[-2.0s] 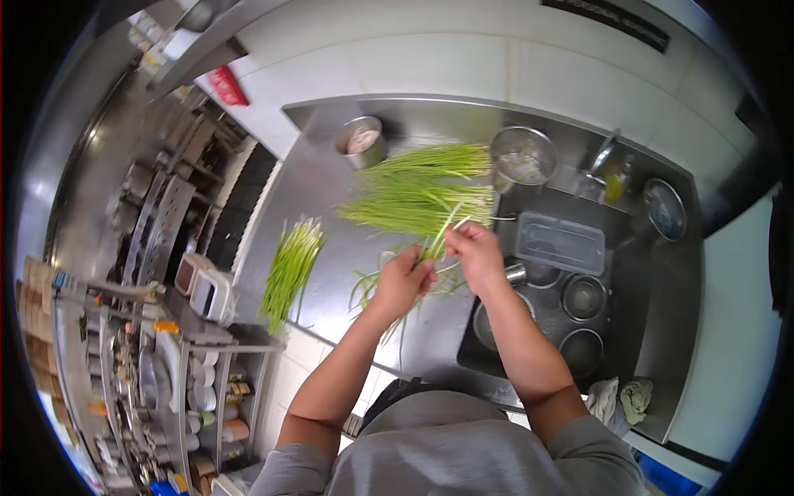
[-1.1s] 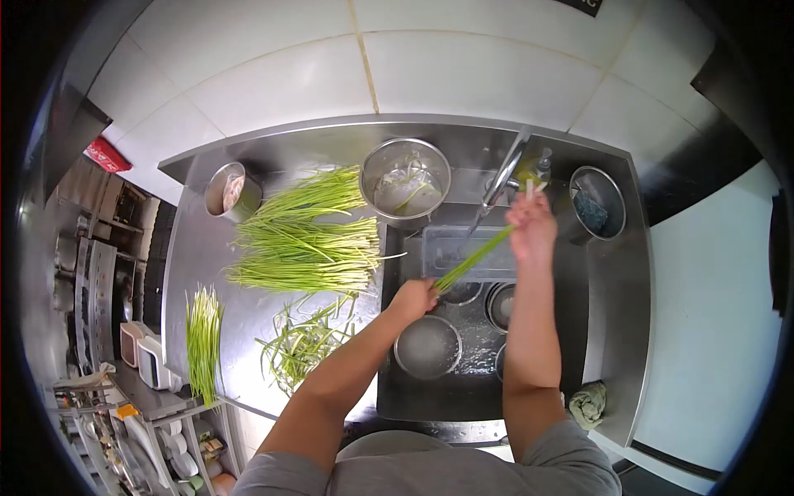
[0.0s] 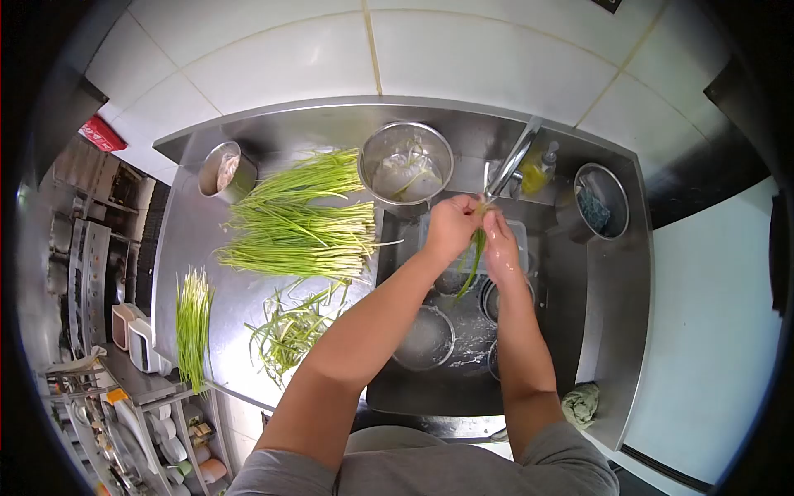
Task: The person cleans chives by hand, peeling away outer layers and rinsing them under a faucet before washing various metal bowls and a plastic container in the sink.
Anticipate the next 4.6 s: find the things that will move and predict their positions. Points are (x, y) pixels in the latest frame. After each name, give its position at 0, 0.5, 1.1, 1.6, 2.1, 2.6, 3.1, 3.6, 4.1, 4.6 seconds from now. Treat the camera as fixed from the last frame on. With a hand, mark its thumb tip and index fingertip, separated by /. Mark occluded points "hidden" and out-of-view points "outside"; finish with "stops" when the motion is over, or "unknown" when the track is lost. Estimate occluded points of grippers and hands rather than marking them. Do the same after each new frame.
small bunch of chives: (479, 242) (478, 240) (491, 245) (507, 241) (519, 240) (466, 235) (414, 187) (442, 283) (290, 294) (143, 344)
left hand: (482, 212)/(482, 212) (478, 206)/(482, 207) (483, 224)/(480, 216) (464, 239)/(466, 231) (447, 211)/(445, 211) (468, 222)/(470, 225) (381, 146)/(396, 152) (450, 286)/(459, 282) (243, 286)/(256, 286) (140, 336)/(147, 335)
right hand: (485, 212)/(483, 197) (482, 250)/(472, 247) (496, 250)/(488, 247) (509, 245)/(509, 250) (517, 240)/(516, 246) (469, 224)/(462, 230) (476, 252)/(471, 245) (451, 266)/(452, 254) (396, 346)/(392, 330) (334, 368)/(332, 359)

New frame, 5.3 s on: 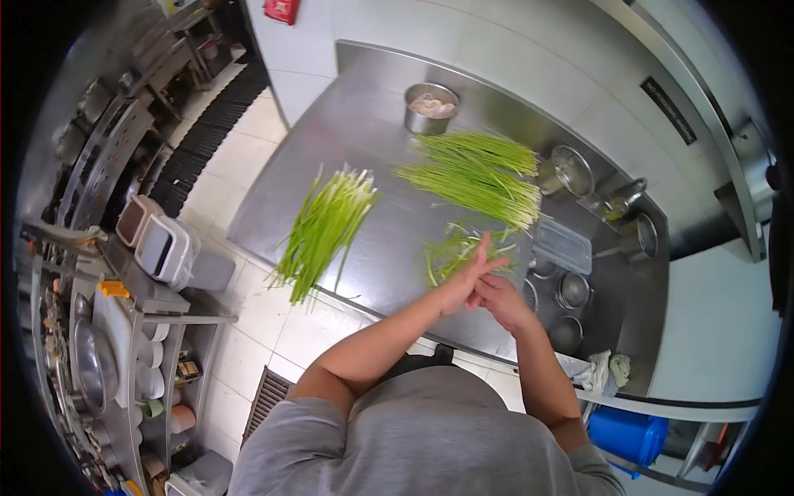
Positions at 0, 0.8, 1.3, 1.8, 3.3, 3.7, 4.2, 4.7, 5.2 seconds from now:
clear rectangular plastic container: (562, 246) (562, 246) (564, 243) (566, 247) (595, 236) stops
large steel bowl with scraps: (568, 172) (568, 172) (568, 172) (568, 172) (568, 172) (568, 172) (568, 172) (568, 172) (568, 201)
left hand: (482, 248)/(483, 236) (555, 240)/(542, 231) (492, 262)/(470, 228) (508, 257)/(508, 234) (533, 288)/(538, 278) stops
right hand: (473, 283)/(465, 287) (546, 268)/(545, 270) (545, 231)/(542, 226) (557, 242)/(555, 238) (527, 307)/(525, 301) (517, 307)/(518, 304) (518, 302)/(519, 298) (559, 262)/(560, 260) (563, 224)/(567, 217)

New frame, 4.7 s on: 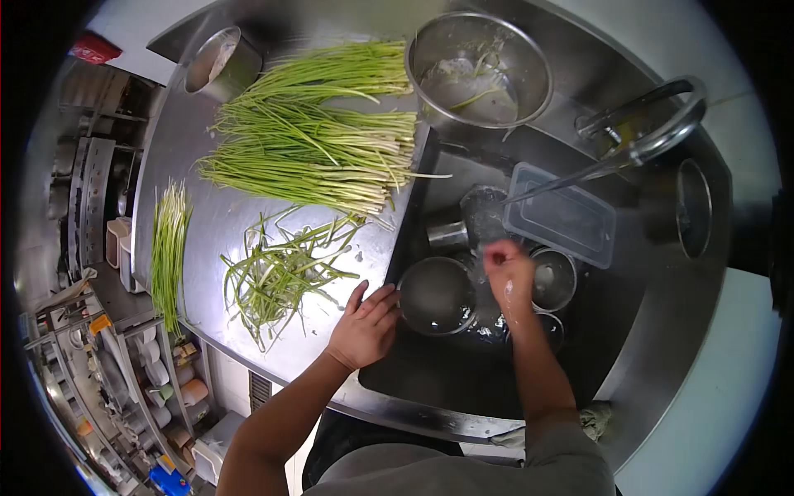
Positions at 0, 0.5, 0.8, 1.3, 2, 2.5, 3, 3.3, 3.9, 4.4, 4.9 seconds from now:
large steel bowl with scraps: (479, 72) (500, 132) (536, 91) (499, 77) stops
small steel cup: (448, 236) (448, 236) (448, 236) (448, 236) (557, 220) (608, 225) stops
right hand: (485, 257)/(488, 253) (460, 197)/(469, 179) (466, 164)/(470, 133) (485, 180)/(498, 156) (582, 222)/(579, 217) (433, 226)/(431, 215) (459, 143)/(453, 139) (439, 153)/(442, 146) (487, 73)/(498, 45) (508, 75)/(499, 53) (551, 179)/(551, 165)

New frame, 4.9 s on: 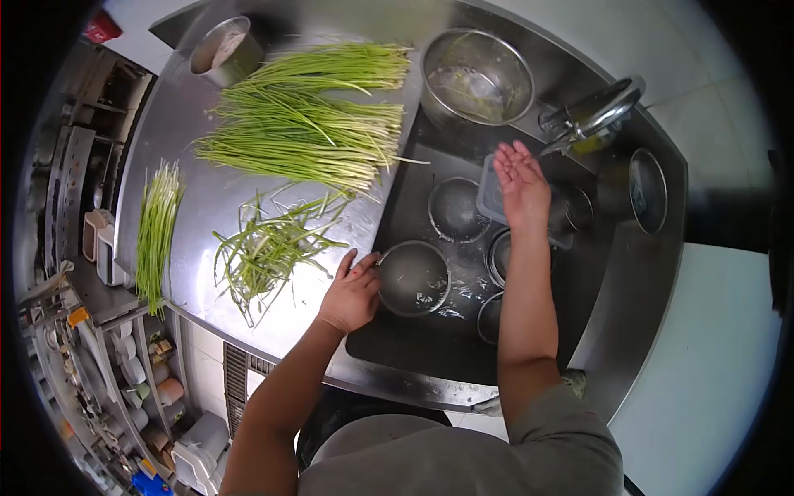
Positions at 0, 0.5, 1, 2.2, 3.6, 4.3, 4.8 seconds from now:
wide steel bowl: (413, 278) (410, 279) (494, 279) (538, 271) hidden hidden hidden
medium steel bowl: (459, 210) (459, 210) (459, 210) (476, 242) (529, 267) stops
right hand: (517, 159)/(517, 149) (443, 270)/(444, 261) (519, 288)/(513, 260) (495, 250)/(497, 223) (452, 260)/(460, 254) (452, 274)/(456, 271) (429, 252)/(432, 250)

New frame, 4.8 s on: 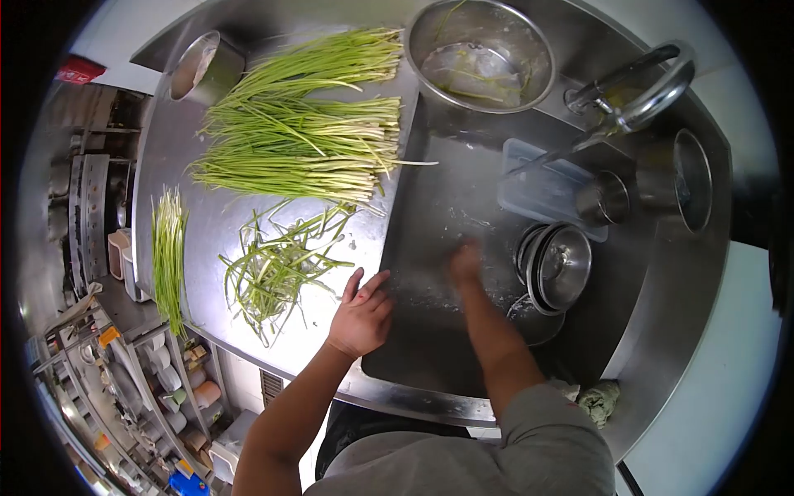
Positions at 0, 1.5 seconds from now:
left hand: (387, 314)/(392, 304) (291, 299)/(296, 294)
right hand: (454, 251)/(458, 248) (401, 284)/(394, 277)

